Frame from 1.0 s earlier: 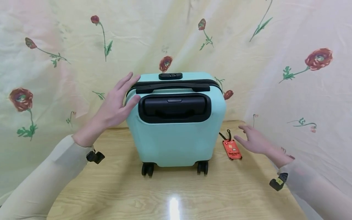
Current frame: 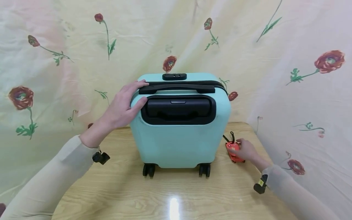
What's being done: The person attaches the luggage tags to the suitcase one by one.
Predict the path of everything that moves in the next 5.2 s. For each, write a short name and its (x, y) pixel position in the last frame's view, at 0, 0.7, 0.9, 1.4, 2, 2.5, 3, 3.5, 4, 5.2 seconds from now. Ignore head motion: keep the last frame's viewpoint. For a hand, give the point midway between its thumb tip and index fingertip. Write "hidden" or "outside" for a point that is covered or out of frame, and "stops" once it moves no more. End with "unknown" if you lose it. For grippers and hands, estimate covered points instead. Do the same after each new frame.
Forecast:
orange luggage tag with black strap: (235, 152) (233, 151) (232, 151) (233, 153) (250, 126) (258, 92) (217, 108) (207, 112) (194, 108) (185, 114)
left hand: (153, 91) (153, 92) (153, 92) (152, 91) (152, 93) (152, 94) (162, 81) (176, 82) (180, 85) (181, 76)
right hand: (239, 145) (236, 148) (234, 147) (236, 146) (252, 118) (256, 83) (210, 98) (203, 107) (195, 106) (190, 90)

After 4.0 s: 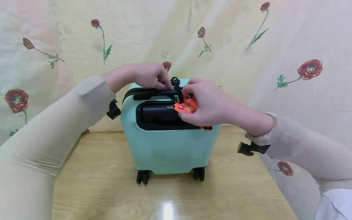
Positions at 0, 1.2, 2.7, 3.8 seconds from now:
orange luggage tag with black strap: (191, 110) (181, 116) (180, 109) (185, 109)
left hand: (175, 89) (177, 80) (183, 80) (186, 78)
right hand: (190, 109) (185, 93) (185, 78) (188, 74)

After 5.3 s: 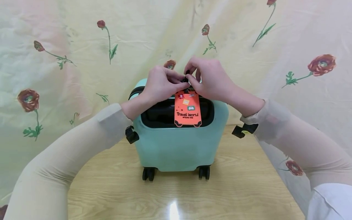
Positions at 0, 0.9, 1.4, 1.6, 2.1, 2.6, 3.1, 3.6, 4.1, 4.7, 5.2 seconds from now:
right hand: (193, 74) (194, 70) (194, 68) (195, 66) (194, 75) (194, 83) (192, 82) (192, 81) (193, 83) (193, 81) (191, 81)

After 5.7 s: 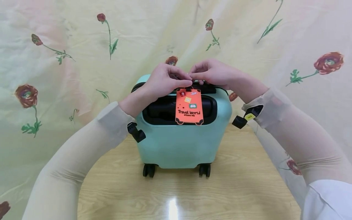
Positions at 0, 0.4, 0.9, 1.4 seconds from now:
left hand: (198, 81) (198, 79) (198, 80) (197, 72)
right hand: (193, 79) (195, 76) (196, 73) (195, 63)

